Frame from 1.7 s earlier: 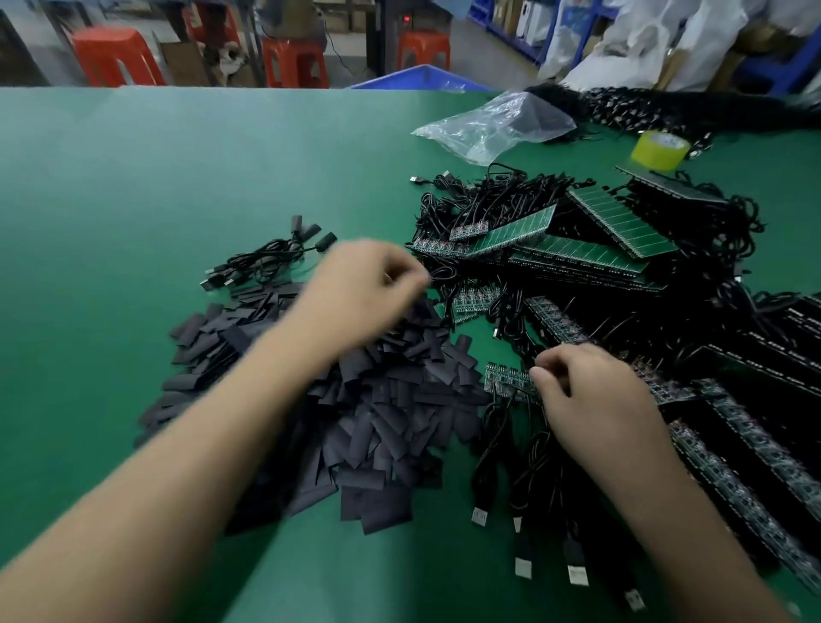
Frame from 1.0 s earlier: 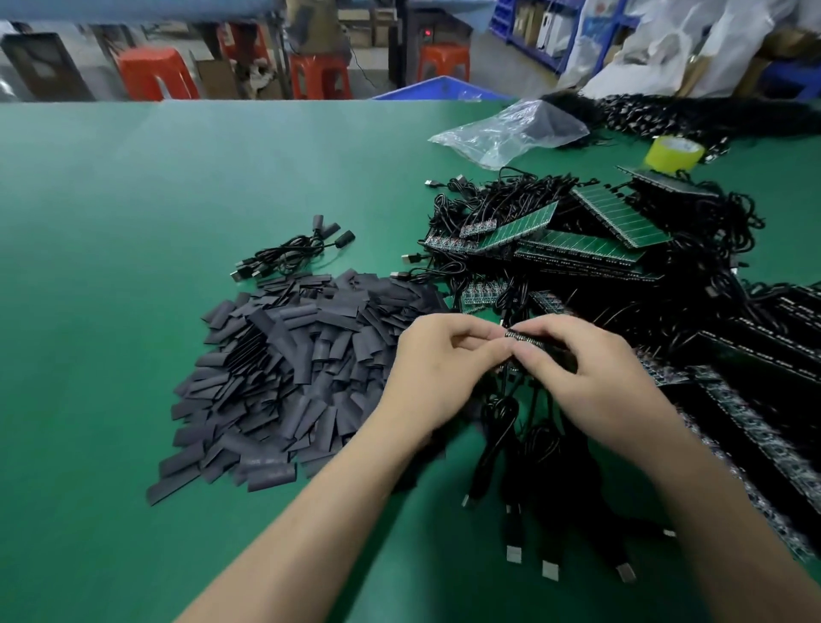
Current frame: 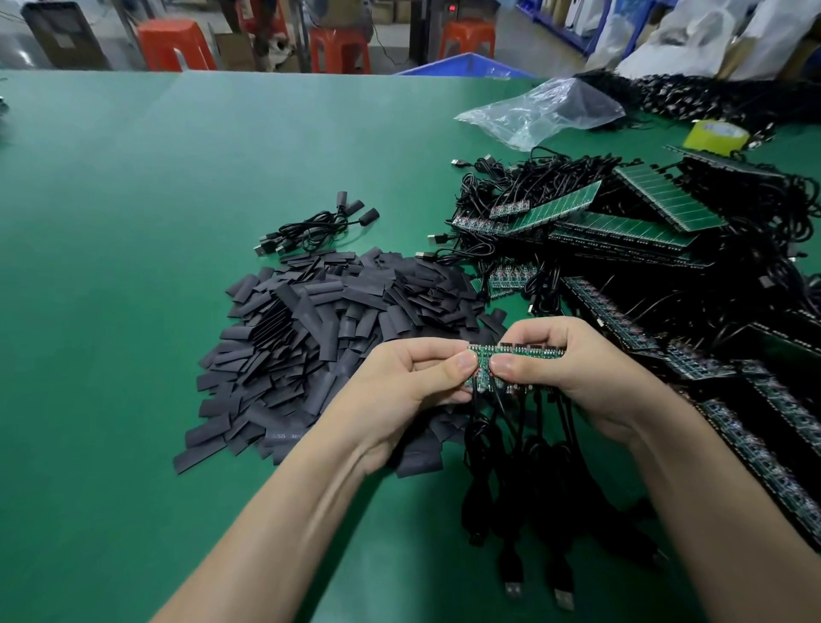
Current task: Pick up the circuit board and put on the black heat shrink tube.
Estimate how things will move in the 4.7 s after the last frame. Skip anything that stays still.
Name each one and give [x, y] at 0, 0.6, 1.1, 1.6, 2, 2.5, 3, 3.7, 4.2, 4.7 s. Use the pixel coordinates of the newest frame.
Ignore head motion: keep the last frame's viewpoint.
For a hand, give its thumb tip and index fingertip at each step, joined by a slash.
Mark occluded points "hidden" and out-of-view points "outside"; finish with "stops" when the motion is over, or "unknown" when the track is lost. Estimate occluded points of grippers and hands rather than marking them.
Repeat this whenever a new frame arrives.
green circuit board strip with black USB cables: [525, 355] [556, 349] [548, 349] [539, 349] stops
small circuit board with black USB cable: [478, 366] [455, 358] [463, 309] [400, 309] [490, 308] [387, 257] [369, 282] [369, 310] [368, 324] [366, 351]
black heat shrink tube: hidden hidden hidden hidden hidden [336, 311] [344, 316] [341, 305] [342, 320] [352, 351]
left hand: [473, 362]/[481, 356] [460, 353]/[468, 348] [438, 305]/[442, 308] [350, 331]/[325, 323] [347, 340]/[338, 318] [357, 329]/[347, 308] [379, 340]/[370, 309] [361, 325]/[363, 308] [362, 338]/[362, 317] [379, 362]/[385, 346]
right hand: [489, 365]/[497, 374] [522, 368]/[527, 356] [462, 336]/[443, 371] [404, 317]/[385, 335] [508, 319]/[491, 337] [410, 285]/[407, 319] [382, 314]/[392, 343] [402, 322]/[412, 367] [396, 332]/[413, 377] [392, 356]/[405, 395]

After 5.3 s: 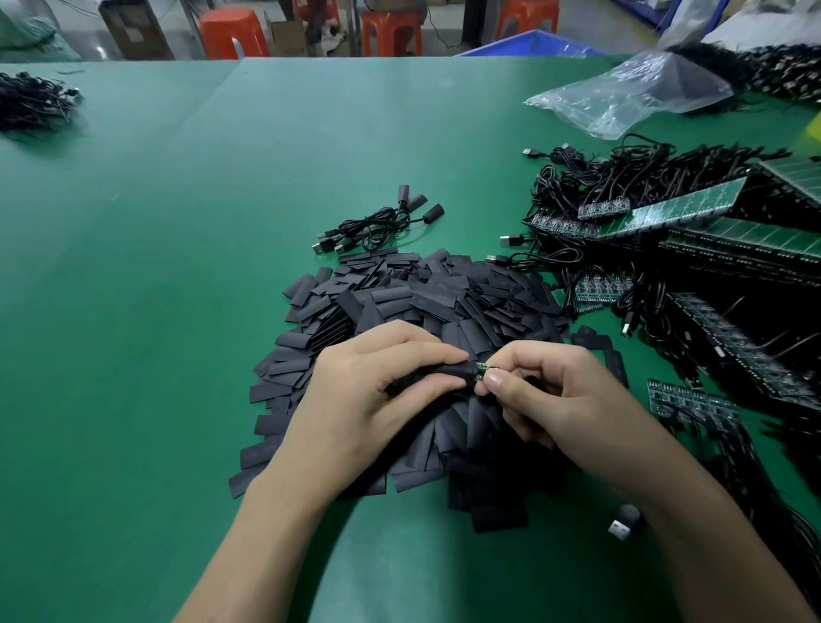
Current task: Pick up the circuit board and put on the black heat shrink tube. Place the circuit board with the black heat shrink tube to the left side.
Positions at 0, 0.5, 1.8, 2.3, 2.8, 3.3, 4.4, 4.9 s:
green circuit board strip with black USB cables: [694, 405] [694, 405] [694, 405] [694, 405] [694, 405] [694, 405] [729, 457] [767, 456]
small circuit board with black USB cable: [472, 370] [469, 367] [465, 336] [422, 303] [440, 168] [459, 211] stops
black heat shrink tube: [449, 371] [447, 368] [462, 333] [419, 301] [443, 166] [461, 209] stops
black heat shrink tube: hidden hidden hidden hidden [240, 465] [204, 463] stops
left hand: [451, 372]/[454, 350] [449, 369]/[449, 347] [452, 345]/[439, 310] [392, 311]/[392, 283] [401, 312]/[408, 311] [421, 309]/[452, 347] [626, 412]/[621, 409] [630, 395]/[634, 407]
right hand: [488, 374]/[474, 393] [491, 369]/[488, 389] [488, 356]/[485, 380] [467, 351]/[448, 374] [413, 164]/[407, 177] [596, 330]/[591, 327] [651, 448]/[650, 398] [626, 433]/[647, 363]

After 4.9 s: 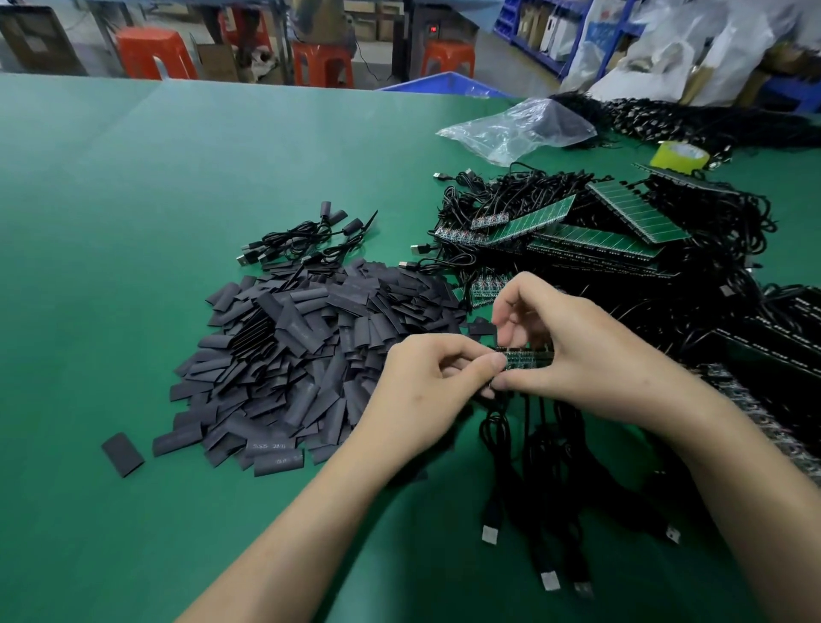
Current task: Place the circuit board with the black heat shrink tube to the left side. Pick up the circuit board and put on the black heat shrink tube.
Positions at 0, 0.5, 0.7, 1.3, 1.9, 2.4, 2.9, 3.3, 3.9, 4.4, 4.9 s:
green circuit board strip with black USB cables: [526, 361] [516, 356] [513, 357] [506, 364] [518, 367] [495, 389] stops
small circuit board with black USB cable: [500, 362] [472, 364] [470, 366] [467, 374] [455, 363] [454, 362] [458, 351] [426, 267] [387, 290] [353, 299] [381, 324]
black heat shrink tube: hidden hidden hidden hidden hidden hidden hidden hidden [454, 311] [359, 332] [378, 345]
left hand: [494, 359]/[498, 368] [462, 359]/[474, 364] [460, 361]/[472, 362] [457, 368]/[468, 369] [454, 355]/[469, 358] [454, 354]/[470, 356] [456, 331]/[465, 347] [416, 249]/[430, 260] [377, 282]/[401, 293] [350, 303]/[354, 307] [369, 336]/[375, 323]
right hand: [488, 386]/[496, 328] [476, 364]/[484, 372] [477, 365]/[486, 376] [475, 374]/[481, 381] [490, 367]/[482, 371] [541, 426]/[537, 400] [543, 426]/[552, 423] [544, 449]/[555, 440] [453, 314]/[431, 306] [360, 319]/[345, 324] [375, 328]/[379, 330]

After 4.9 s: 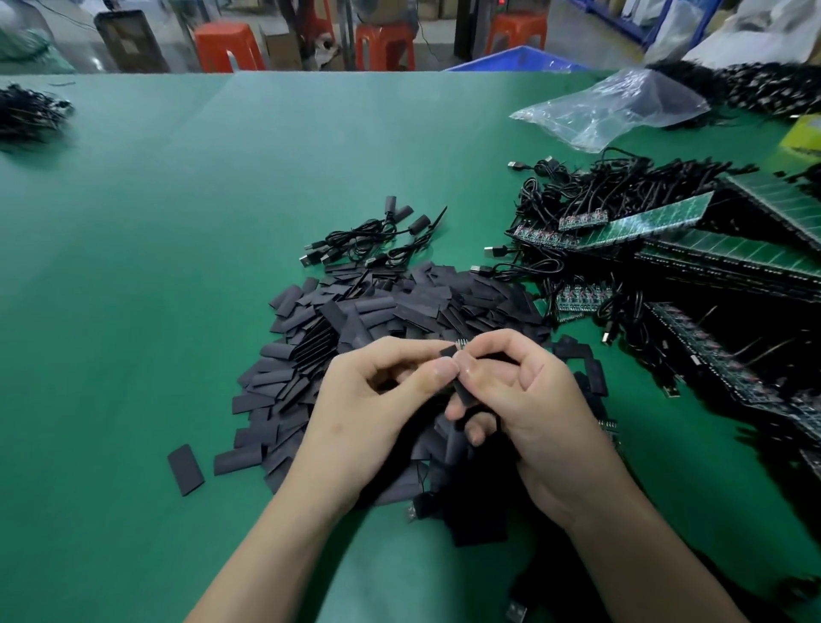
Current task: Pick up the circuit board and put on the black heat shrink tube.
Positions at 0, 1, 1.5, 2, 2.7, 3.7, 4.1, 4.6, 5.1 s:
small circuit board with black USB cable: [463, 352] [452, 368] [472, 363] [478, 356] [455, 359] [447, 398] [442, 396] [446, 377] [441, 377]
black heat shrink tube: [458, 376] [385, 331] [424, 381] [433, 372] [413, 355] [422, 394] [425, 395] [421, 376] [425, 379]
black heat shrink tube: [186, 470] [186, 470] [186, 470] [176, 473] [148, 445] stops
left hand: [448, 366]/[454, 348] [375, 315]/[391, 329] [451, 381]/[428, 368] [448, 377]/[453, 344] [417, 365]/[428, 340] [430, 396]/[439, 378] [438, 398]/[447, 383] [430, 380]/[432, 362] [434, 380]/[439, 361]
right hand: [457, 359]/[457, 356] [452, 361]/[459, 382] [439, 376]/[445, 392] [448, 367]/[454, 389] [465, 367]/[457, 362] [460, 397]/[460, 381] [456, 393]/[455, 382] [463, 378]/[462, 399] [461, 379]/[454, 396]

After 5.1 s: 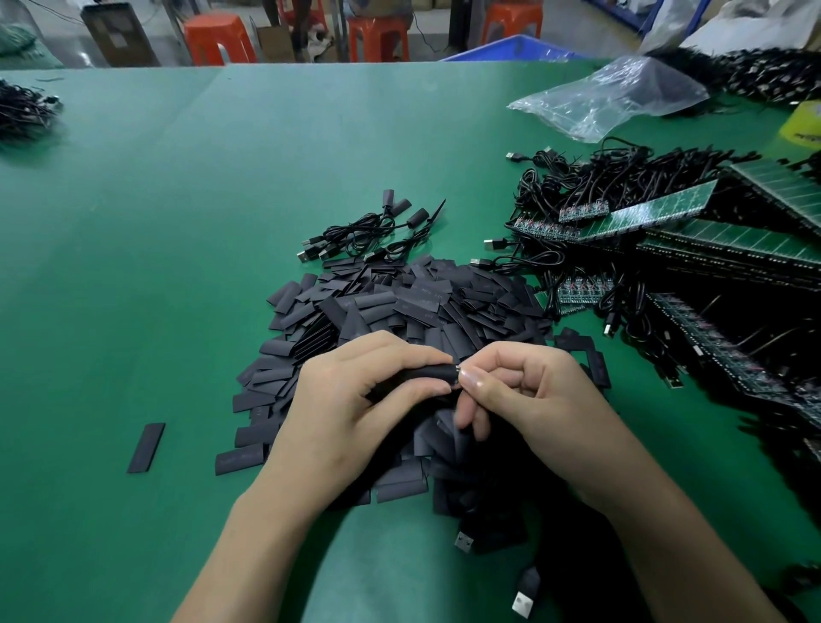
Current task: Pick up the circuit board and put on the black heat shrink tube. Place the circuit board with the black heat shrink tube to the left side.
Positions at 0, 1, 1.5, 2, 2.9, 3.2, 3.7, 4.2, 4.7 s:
small circuit board with black USB cable: [445, 374] [438, 353] [438, 344] [440, 344] [432, 187] [394, 185] [425, 207] stops
black heat shrink tube: [428, 375] [433, 352] [435, 343] [437, 343] [433, 184] [430, 193] [425, 207] stops
left hand: [438, 376]/[442, 357] [440, 363]/[420, 318] [441, 357]/[417, 313] [436, 353]/[425, 319] [198, 386]/[189, 368] [170, 440]/[160, 404] [249, 431]/[259, 392] [256, 426]/[275, 406] [501, 565]/[475, 466]
right hand: [464, 375]/[458, 392] [468, 369]/[460, 385] [468, 366]/[458, 384] [462, 366]/[454, 384] [421, 172]/[415, 189] [384, 183]/[390, 195] [464, 246]/[455, 241] [472, 489]/[498, 481] [562, 429]/[583, 379]

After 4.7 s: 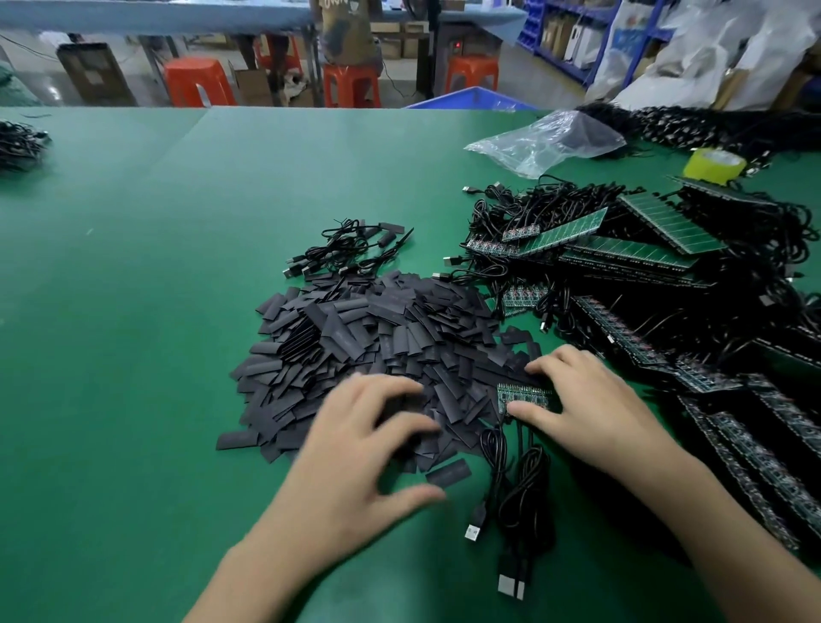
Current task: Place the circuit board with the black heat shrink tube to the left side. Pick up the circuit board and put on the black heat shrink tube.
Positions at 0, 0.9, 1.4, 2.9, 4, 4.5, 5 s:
green circuit board strip with black USB cables: [526, 399] [558, 372] [546, 386] hidden hidden hidden hidden
small circuit board with black USB cable: [503, 399] [527, 380] [513, 396] [465, 343] [420, 310] [433, 316] [450, 306]
black heat shrink tube: hidden hidden hidden hidden [420, 381] [409, 335] [379, 329]
left hand: [451, 495]/[432, 426] [525, 380]/[527, 380] [510, 396]/[518, 395] [439, 457]/[437, 428] [415, 380]/[416, 388] [404, 325]/[408, 329] [388, 336]/[387, 313]
right hand: [503, 400]/[521, 364] [541, 379]/[535, 376] [528, 392]/[524, 397] [475, 354]/[467, 379] [429, 320]/[426, 344] [418, 330]/[423, 352] [462, 291]/[445, 337]

